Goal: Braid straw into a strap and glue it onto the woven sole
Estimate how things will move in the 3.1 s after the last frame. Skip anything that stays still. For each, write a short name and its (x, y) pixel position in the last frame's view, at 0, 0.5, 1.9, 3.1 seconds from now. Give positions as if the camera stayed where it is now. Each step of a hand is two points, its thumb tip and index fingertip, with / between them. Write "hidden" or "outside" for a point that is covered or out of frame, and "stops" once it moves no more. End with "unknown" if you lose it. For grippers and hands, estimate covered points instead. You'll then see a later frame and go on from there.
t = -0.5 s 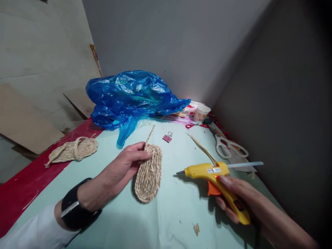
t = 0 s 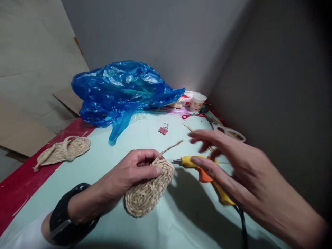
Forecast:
woven straw sole with braided tail: (149, 187) (150, 185) (153, 181) (153, 183)
left hand: (167, 169)/(167, 168) (166, 165)/(168, 165) (162, 158)/(162, 156) (163, 159)/(166, 157)
right hand: (201, 159)/(195, 146) (187, 154)/(180, 154) (182, 174)/(171, 159) (183, 165)/(173, 162)

